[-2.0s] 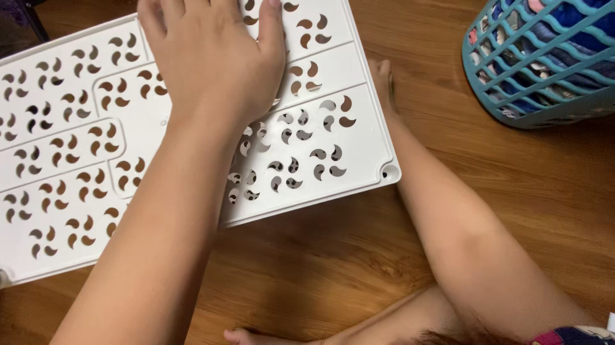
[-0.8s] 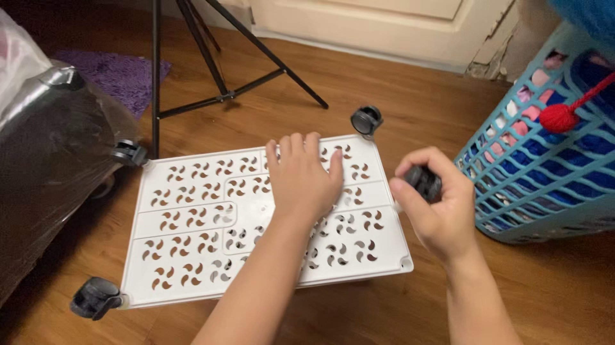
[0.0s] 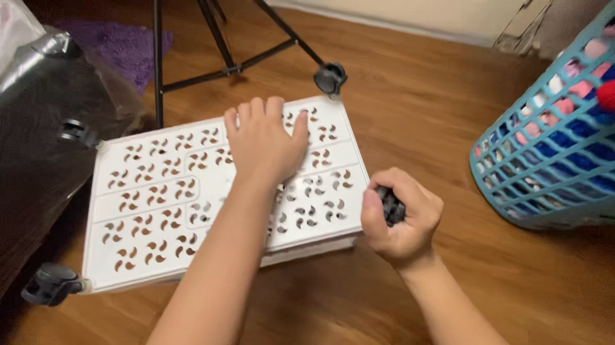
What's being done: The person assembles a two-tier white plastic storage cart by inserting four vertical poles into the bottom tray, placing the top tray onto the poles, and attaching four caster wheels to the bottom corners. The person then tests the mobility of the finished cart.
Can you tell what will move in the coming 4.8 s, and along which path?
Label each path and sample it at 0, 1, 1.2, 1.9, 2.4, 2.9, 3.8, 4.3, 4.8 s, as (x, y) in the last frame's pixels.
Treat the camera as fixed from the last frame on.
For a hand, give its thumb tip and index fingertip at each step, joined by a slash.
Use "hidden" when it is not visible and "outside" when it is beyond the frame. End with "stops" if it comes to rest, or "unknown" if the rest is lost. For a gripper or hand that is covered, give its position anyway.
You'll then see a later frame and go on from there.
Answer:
white two-tier plastic cart: (226, 196) (231, 188) (272, 198) (318, 183) (305, 190) (311, 211) (304, 180) (306, 191) (307, 176)
black caster wheel: (388, 206) (379, 202) (444, 226) (425, 269) (412, 300) (397, 296) (390, 288) (386, 283) hidden
left hand: (303, 114)/(280, 106) (301, 105)/(276, 90) (321, 97)/(289, 79) (193, 93)/(193, 113) (128, 159)/(166, 122) (222, 187)/(235, 205) (188, 178)/(207, 198) (198, 173)/(216, 184) (189, 171)/(212, 183)
right hand: (373, 187)/(374, 186) (362, 162)/(378, 170) (347, 164)/(404, 124) (426, 78)/(461, 82) (465, 144)/(434, 114) (402, 206)/(402, 202) (414, 175)/(404, 196) (402, 170)/(396, 188) (430, 187)/(407, 204)

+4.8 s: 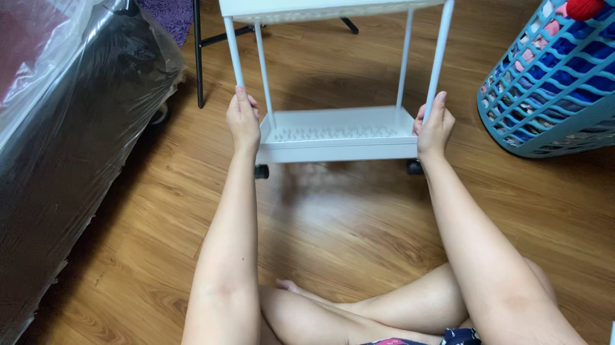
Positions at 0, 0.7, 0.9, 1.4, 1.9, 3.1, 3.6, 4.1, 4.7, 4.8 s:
white two-tier plastic cart: (338, 86) (334, 91) (333, 89) (343, 90) (327, 96) (319, 80) (308, 83) (322, 86) (331, 102) (328, 108)
black caster wheel: hidden hidden hidden hidden (264, 166) hidden (248, 192) (248, 192) (253, 227) (255, 222)
left hand: (238, 90)/(255, 105) (231, 85)/(226, 40) (238, 91)/(217, 51) (370, 133)/(377, 112) (283, 67)/(259, 21) (310, 72)/(281, 56) (192, 31)/(241, 50) (302, 104)/(295, 101) (270, 48)/outside (277, 57)/(275, 5)
right hand: (445, 97)/(424, 119) (453, 40)/(459, 32) (426, 59)/(447, 32) (403, 99)/(399, 58) (418, 31)/(398, 29) (357, 69)/(374, 50) outside/(418, 7) (376, 72)/(393, 65) (397, 15)/(408, 7) (395, 28)/(403, 25)

